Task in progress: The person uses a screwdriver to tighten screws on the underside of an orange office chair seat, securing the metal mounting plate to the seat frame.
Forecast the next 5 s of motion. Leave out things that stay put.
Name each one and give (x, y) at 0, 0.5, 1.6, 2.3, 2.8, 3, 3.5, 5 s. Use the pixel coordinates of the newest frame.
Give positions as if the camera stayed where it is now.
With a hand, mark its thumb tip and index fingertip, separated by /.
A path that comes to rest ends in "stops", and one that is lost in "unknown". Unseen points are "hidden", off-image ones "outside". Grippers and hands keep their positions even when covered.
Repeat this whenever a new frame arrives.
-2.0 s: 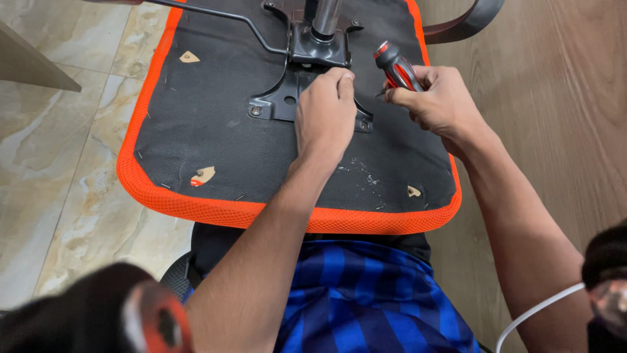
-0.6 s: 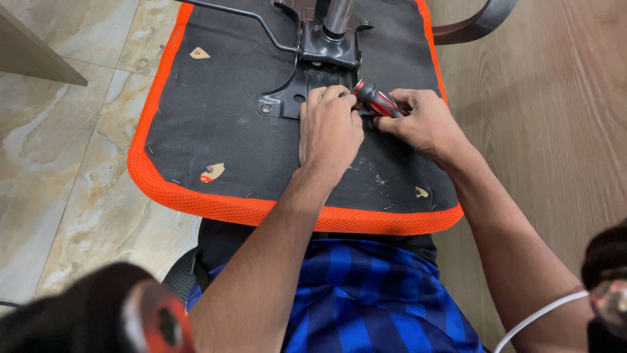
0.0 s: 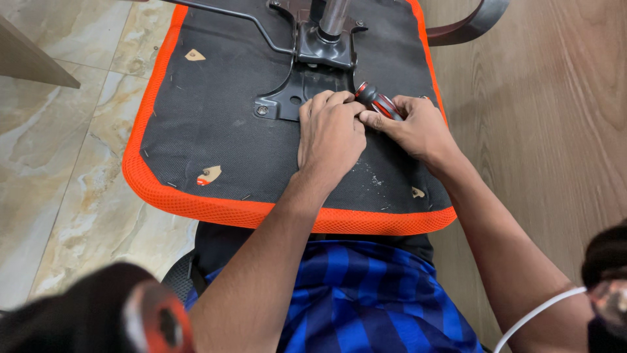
red and black screwdriver: (382, 105) (381, 103) (387, 104) (385, 107) (387, 104) (388, 105) (443, 61) (438, 51)
left hand: (357, 119)/(363, 110) (358, 120)/(362, 111) (351, 115)/(357, 112) (350, 116)/(357, 109) (362, 128)/(364, 120) (367, 132)/(365, 123) (363, 134)/(365, 122) (369, 122)/(370, 113)
right hand: (366, 120)/(384, 126) (364, 120)/(384, 124) (371, 126)/(378, 119) (373, 128)/(378, 118) (371, 125)/(379, 119) (370, 126)/(379, 120) (430, 54)/(426, 49) (449, 21)/(455, 10)

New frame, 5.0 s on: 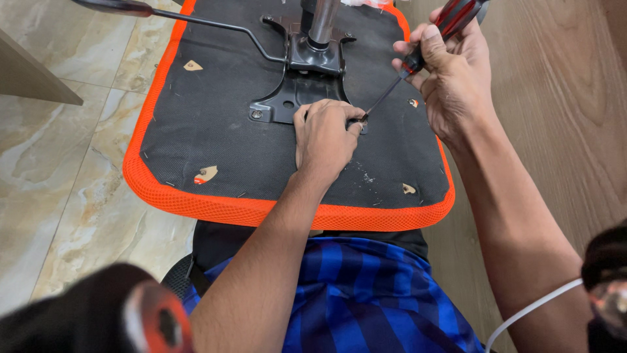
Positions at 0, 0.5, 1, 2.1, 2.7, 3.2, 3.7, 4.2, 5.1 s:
red and black screwdriver: (421, 55) (421, 54) (414, 40) (416, 45) (418, 39) (421, 45) (410, 37) (417, 42) (419, 44)
left hand: (361, 126)/(361, 117) (360, 127)/(363, 118) (383, 102)/(381, 96) (382, 103)/(386, 104) (379, 107)/(381, 104) (374, 115)/(379, 116) (370, 116)/(376, 113) (365, 122)/(375, 113) (376, 113)/(378, 105)
right hand: (430, 27)/(435, 17) (427, 26)/(435, 17) (393, 41)/(413, 20) (401, 53)/(421, 27) (393, 52)/(418, 25) (400, 66)/(406, 38) (395, 61)/(401, 26) (386, 66)/(399, 37) (398, 63)/(409, 41)

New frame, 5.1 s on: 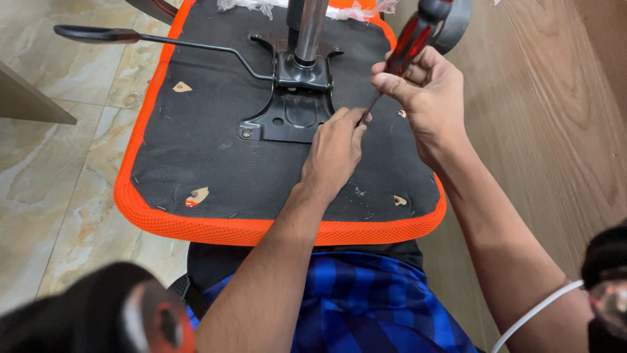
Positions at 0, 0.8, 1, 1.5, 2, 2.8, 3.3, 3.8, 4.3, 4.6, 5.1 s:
red and black screwdriver: (401, 59) (397, 61) (401, 62) (403, 57) (399, 59) (401, 59) (406, 68) (407, 68) (395, 69) (401, 72) (394, 73)
left hand: (363, 125)/(366, 117) (360, 126)/(365, 120) (358, 129)/(364, 118) (359, 127)/(366, 119) (360, 132)/(365, 124) (352, 131)/(359, 124) (354, 134)/(363, 123) (352, 143)/(359, 128) (358, 133)/(361, 127) (349, 144)/(358, 128) (349, 145)/(356, 131)
right hand: (381, 77)/(392, 56) (370, 72)/(394, 50) (389, 76)/(393, 47) (382, 71)/(388, 44) (365, 75)/(383, 50) (383, 82)/(382, 57) (381, 81)/(387, 62) (380, 86)/(396, 68) (367, 86)/(387, 72) (379, 92)/(382, 66) (379, 94)/(386, 66)

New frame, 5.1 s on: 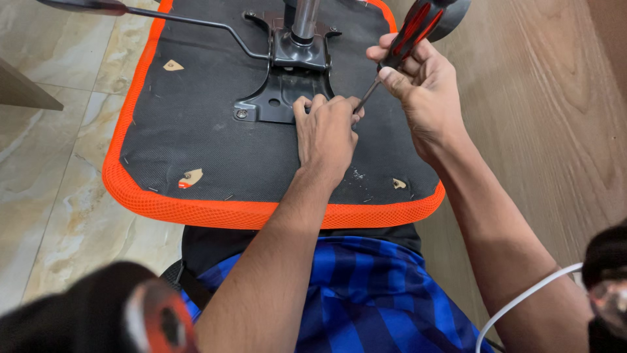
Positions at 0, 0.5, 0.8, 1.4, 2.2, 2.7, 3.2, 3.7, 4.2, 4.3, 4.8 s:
left hand: (349, 130)/(356, 116) (354, 125)/(358, 114) (355, 118)/(357, 112) (362, 121)/(358, 114) (353, 117)/(358, 114) stops
right hand: (380, 75)/(388, 46) (370, 79)/(382, 50) (369, 77)/(382, 55) (361, 78)/(382, 53) (373, 67)/(388, 43) (371, 70)/(392, 51) (370, 73)/(388, 48) (367, 72)/(387, 55) (368, 67)/(378, 49) stops

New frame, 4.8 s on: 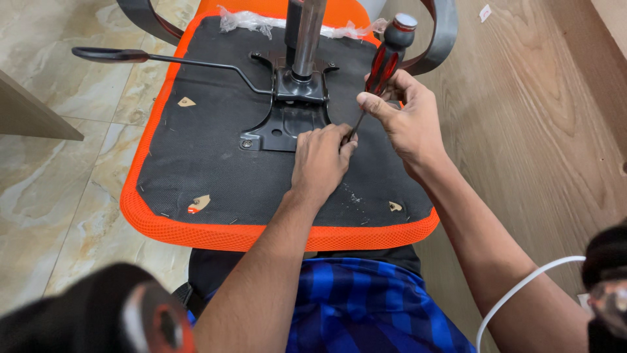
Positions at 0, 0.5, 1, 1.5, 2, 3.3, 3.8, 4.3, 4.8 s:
right hand: (361, 99)/(369, 84) (371, 95)/(385, 81) (372, 96)/(377, 78) (371, 89)/(375, 72) (372, 92)/(378, 77) (371, 86)/(366, 64) (363, 88)/(368, 68) (367, 86)/(372, 66) (374, 91)/(372, 71)

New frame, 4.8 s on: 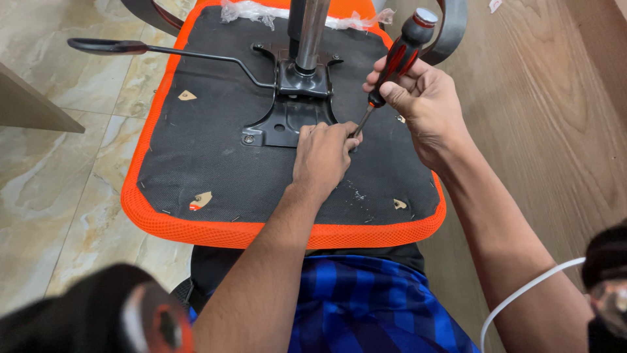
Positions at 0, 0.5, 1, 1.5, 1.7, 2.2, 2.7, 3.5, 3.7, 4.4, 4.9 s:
red and black screwdriver: (391, 73) (384, 71) (381, 66) (387, 63) (364, 65) (320, 72) (308, 64) (281, 60) (285, 57) (275, 54) (270, 54)
left hand: (357, 141)/(358, 143) (353, 137)/(355, 141) (355, 142)/(355, 142) (314, 118)/(321, 113) (283, 115)/(290, 108) (236, 128)/(241, 123) (246, 134)/(245, 130) (160, 135)/(143, 158) (165, 139)/(143, 162) (251, 132)/(245, 108) (254, 119)/(258, 110)
right hand: (380, 86)/(377, 66) (373, 86)/(369, 62) (368, 77)/(366, 59) (384, 54)/(384, 35) (369, 45)/(367, 31) (323, 59)/(323, 46) (314, 53)/(312, 43) (281, 45)/(281, 36) (283, 40)/(283, 32) (272, 38)/(272, 27) (262, 39)/(266, 28)

